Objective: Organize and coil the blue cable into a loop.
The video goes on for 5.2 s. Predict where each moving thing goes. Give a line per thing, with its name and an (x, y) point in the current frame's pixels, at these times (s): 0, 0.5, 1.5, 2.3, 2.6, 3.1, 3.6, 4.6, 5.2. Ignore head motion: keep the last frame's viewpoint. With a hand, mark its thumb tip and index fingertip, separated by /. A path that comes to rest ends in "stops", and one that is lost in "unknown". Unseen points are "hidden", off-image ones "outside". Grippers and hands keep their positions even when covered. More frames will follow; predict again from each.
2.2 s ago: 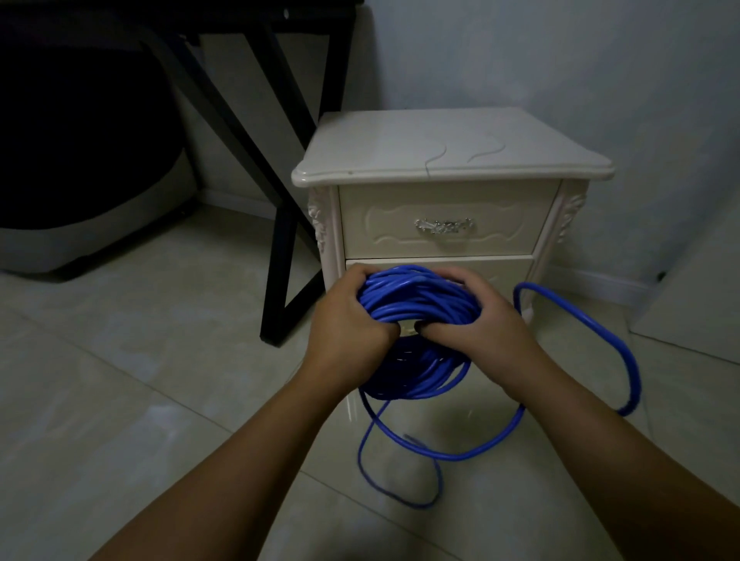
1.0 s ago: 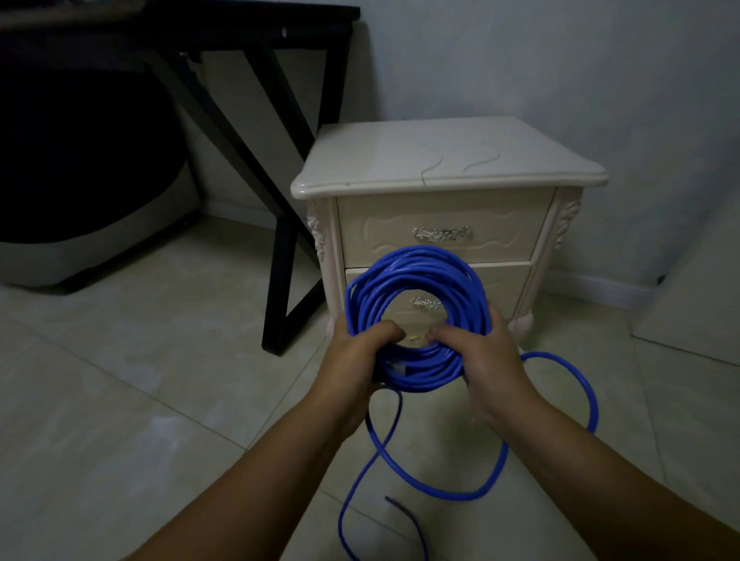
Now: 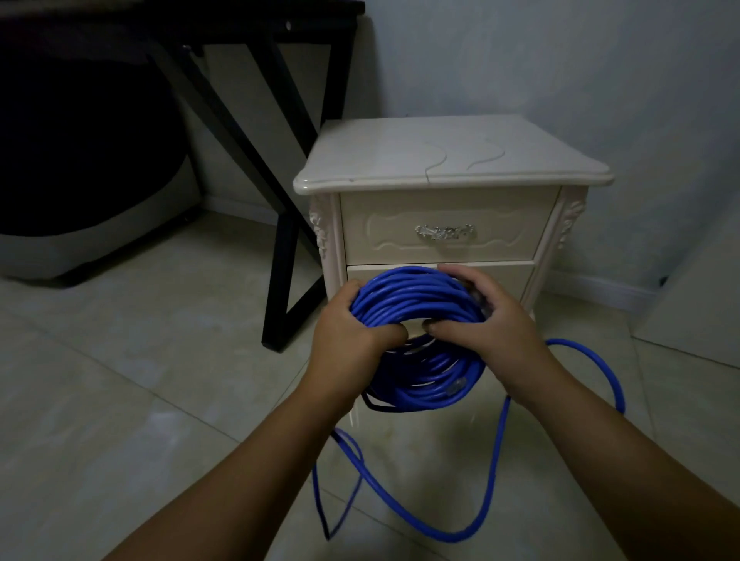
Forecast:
blue cable: (417, 338) (397, 319) (430, 313) (494, 265) (447, 311) (415, 374) (407, 321) (414, 362) (403, 312)
left hand: (405, 336)/(393, 291) (384, 322)/(372, 282) (435, 343)/(379, 311) (385, 362)/(411, 356) (376, 273)/(355, 260) (411, 354)/(412, 308) (382, 321)/(375, 299) (413, 358)/(416, 327) (390, 331)/(386, 316)
right hand: (426, 330)/(436, 268) (421, 320)/(429, 282) (445, 324)/(457, 303) (487, 294)/(486, 274) (470, 321)/(468, 300) (420, 358)/(405, 287) (419, 321)/(426, 300) (408, 361)/(404, 305) (413, 328)/(428, 294)

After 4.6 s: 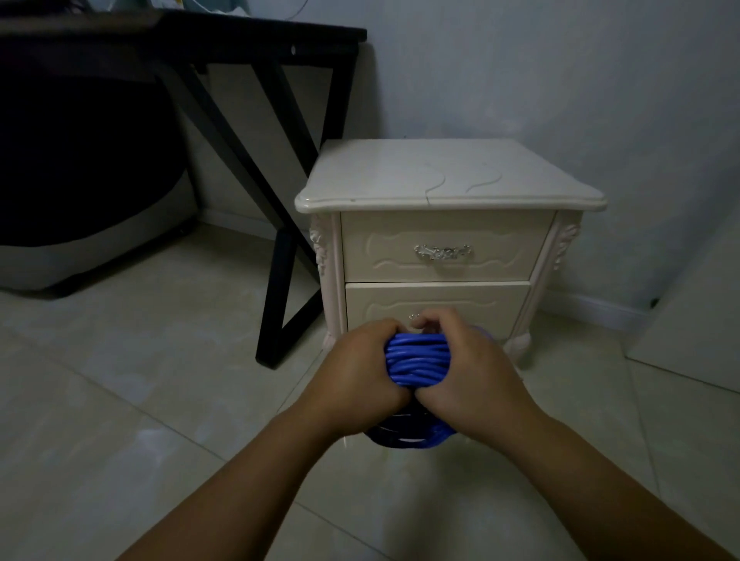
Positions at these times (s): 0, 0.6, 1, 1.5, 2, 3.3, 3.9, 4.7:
blue cable: (416, 385) (405, 334) (417, 362) (412, 369) (406, 342) (392, 348) (408, 356) (403, 354)
left hand: (415, 381)/(418, 350) (392, 354)/(388, 338) (405, 365)/(391, 275) (392, 365)/(390, 318) (386, 359)/(384, 329) (369, 354)/(365, 319) (391, 365)/(382, 307) (376, 354)/(373, 320)
right hand: (411, 384)/(407, 327) (415, 350)/(430, 316) (428, 360)/(423, 305) (403, 354)/(416, 287) (412, 349)/(429, 314) (400, 364)/(416, 329) (424, 362)/(425, 312) (416, 341)/(434, 301)

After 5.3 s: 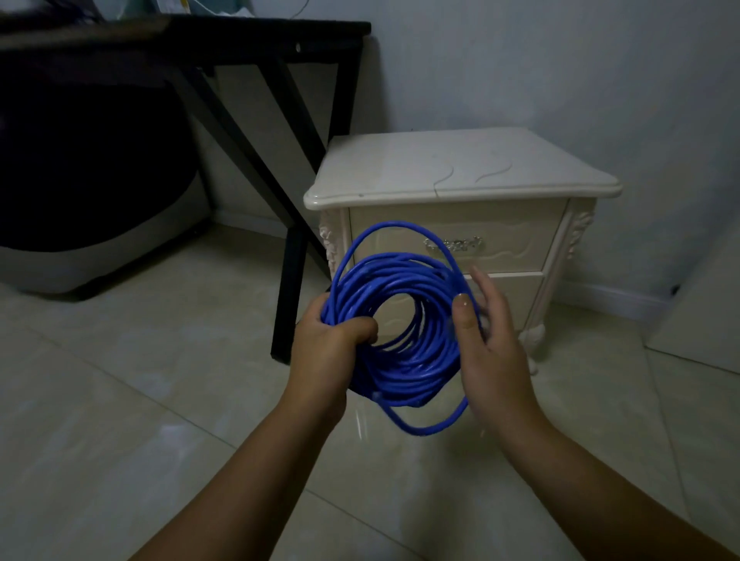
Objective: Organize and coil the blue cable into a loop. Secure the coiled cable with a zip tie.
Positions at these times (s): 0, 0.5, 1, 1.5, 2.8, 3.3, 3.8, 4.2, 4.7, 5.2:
blue cable: (399, 329) (384, 320) (389, 319) (432, 344) (414, 364) (415, 403) (419, 385) (378, 304) (351, 302) (360, 305)
white zip tie: (444, 179) (444, 179) (444, 179) (444, 179) (444, 179) (444, 179) (444, 179) (444, 179) (427, 175) (402, 248)
left hand: (377, 334)/(365, 299) (356, 332)/(351, 306) (371, 342)/(367, 320) (425, 351)/(378, 270) (393, 360)/(387, 309) (394, 389)/(396, 361) (405, 369)/(410, 351) (366, 303)/(360, 298) (337, 301)/(332, 294) (345, 307)/(339, 301)
right hand: (458, 296)/(454, 268) (456, 302)/(439, 308) (413, 321)/(412, 328) (456, 337)/(452, 303) (426, 352)/(420, 304) (404, 378)/(395, 305) (399, 292)/(395, 317) (441, 177)/(436, 176) (432, 179)/(431, 182) (436, 185)/(430, 181)

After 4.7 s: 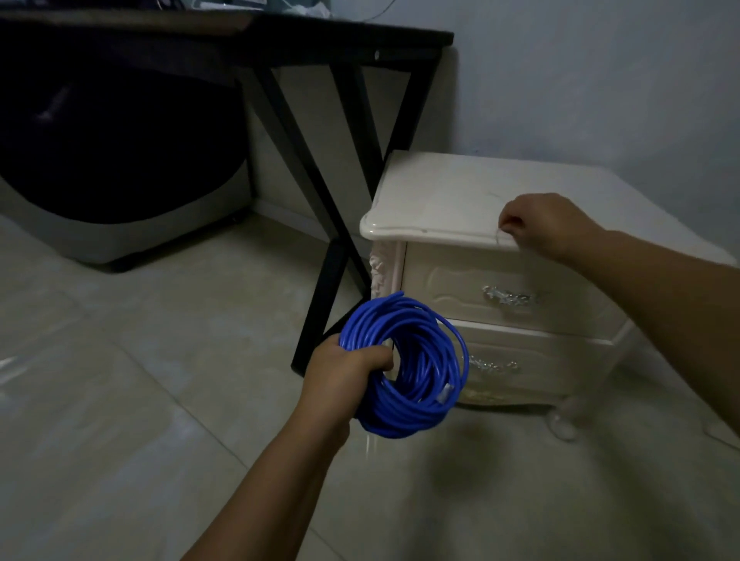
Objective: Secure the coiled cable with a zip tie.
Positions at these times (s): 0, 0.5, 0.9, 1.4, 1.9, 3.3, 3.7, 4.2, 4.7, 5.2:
blue cable: (404, 365) (417, 376) (456, 433) (479, 489) (483, 468) (509, 485) (522, 488) (501, 485) (494, 483) (440, 461)
white zip tie: (501, 217) (496, 343) (549, 476) (495, 474) (525, 414) (513, 415) (517, 413) (502, 416) (482, 402) (383, 365)
left hand: (388, 361)/(384, 353) (399, 376)/(392, 366) (434, 434)/(425, 415) (475, 499)/(460, 427) (493, 496)/(461, 353) (529, 455)/(513, 392) (546, 487)/(536, 401) (524, 463)/(508, 390) (510, 456)/(464, 366) (422, 419)/(420, 418)
right hand: (508, 225)/(505, 227) (563, 279)/(565, 282) (604, 409)/(608, 430) (530, 450)/(511, 452) (526, 432)/(505, 424) (531, 441)/(511, 437) (531, 438)/(519, 448) (525, 437)/(516, 422) (526, 418)/(505, 413) (566, 479)/(539, 480)

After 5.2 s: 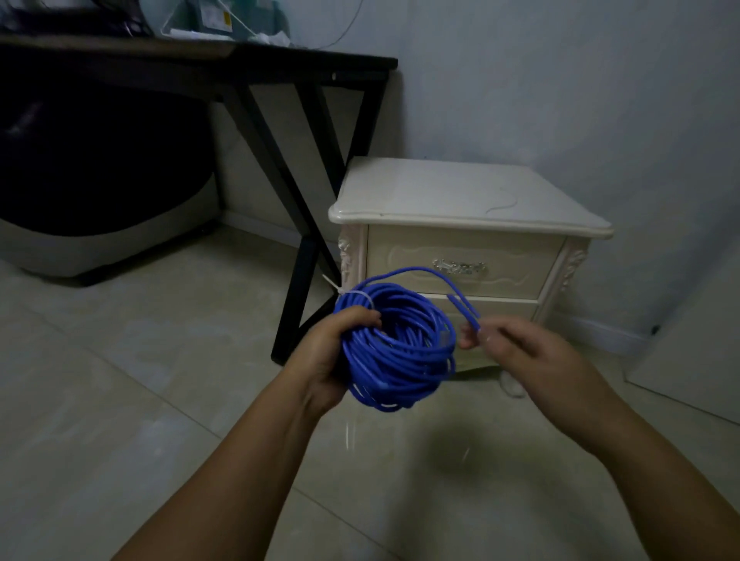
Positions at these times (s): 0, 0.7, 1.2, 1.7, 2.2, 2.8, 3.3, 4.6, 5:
blue cable: (395, 345) (400, 330) (390, 328) (386, 326) (395, 315) (436, 349) (424, 343) (386, 310) (385, 318)
white zip tie: (353, 293) (375, 289) (369, 285) (360, 283) (349, 277) (433, 385) (444, 365) (424, 310) (426, 317)
white zip tie: (503, 206) (503, 206) (503, 206) (503, 206) (503, 206) (503, 206) (503, 206) (456, 209) (414, 313)
left hand: (383, 323)/(382, 326) (378, 293)/(363, 272) (398, 296)/(366, 264) (379, 294)/(356, 265) (392, 304)/(355, 260) (421, 344)/(394, 264) (408, 336)/(402, 306) (372, 303)/(370, 299) (372, 313)/(370, 307)
right hand: (469, 330)/(457, 341) (404, 355)/(398, 362) (405, 335)/(399, 348) (402, 351)/(402, 347) (441, 299)/(430, 326) (452, 346)/(442, 288) (419, 313)/(409, 259) (497, 167)/(484, 162) (466, 266)/(440, 276)

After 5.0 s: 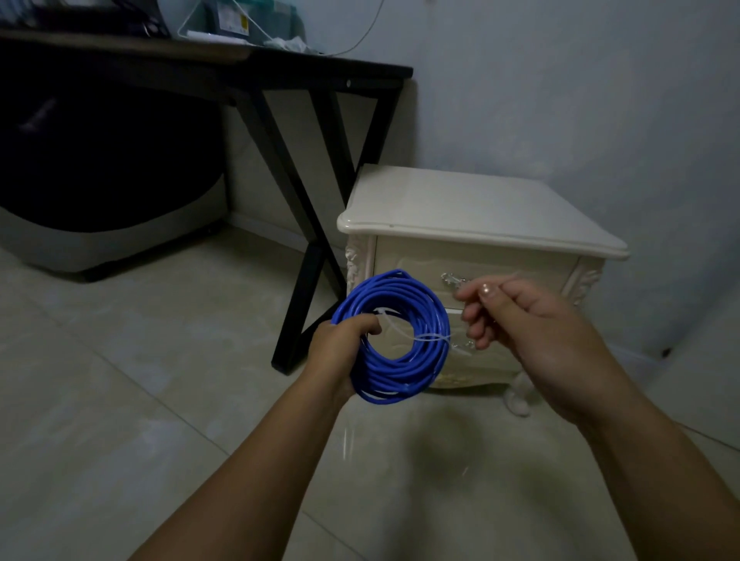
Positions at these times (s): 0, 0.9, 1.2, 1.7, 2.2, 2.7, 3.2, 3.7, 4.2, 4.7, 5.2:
blue cable: (392, 337) (429, 362) (430, 354) (398, 374) (404, 381) (409, 377) (429, 381) (430, 387) (419, 387) stops
white zip tie: (435, 338) hidden hidden hidden hidden hidden hidden (467, 401) (455, 402) hidden hidden
white zip tie: (424, 335) (416, 351) (381, 319) (410, 359) (417, 357) (421, 337) (418, 335) (440, 336) (444, 337) (450, 351) (421, 387)
left hand: (379, 330)/(377, 324) (417, 361)/(415, 334) (406, 335)/(417, 325) (367, 321)/(383, 323) (367, 324)/(376, 322) (383, 321)/(392, 305) (414, 336)/(407, 312) (450, 373)/(399, 319) (455, 376)/(393, 319) (427, 385)/(389, 316) (415, 365)/(393, 329)
right hand: (482, 290)/(454, 300) (426, 336)/(405, 344) (427, 332)/(405, 340) (413, 365)/(416, 351) (429, 352)/(425, 350) (431, 345)/(420, 344) (433, 348)/(424, 349) (442, 344)/(432, 344) (446, 343)/(436, 339) (464, 340)/(455, 336) (435, 382)/(419, 357)

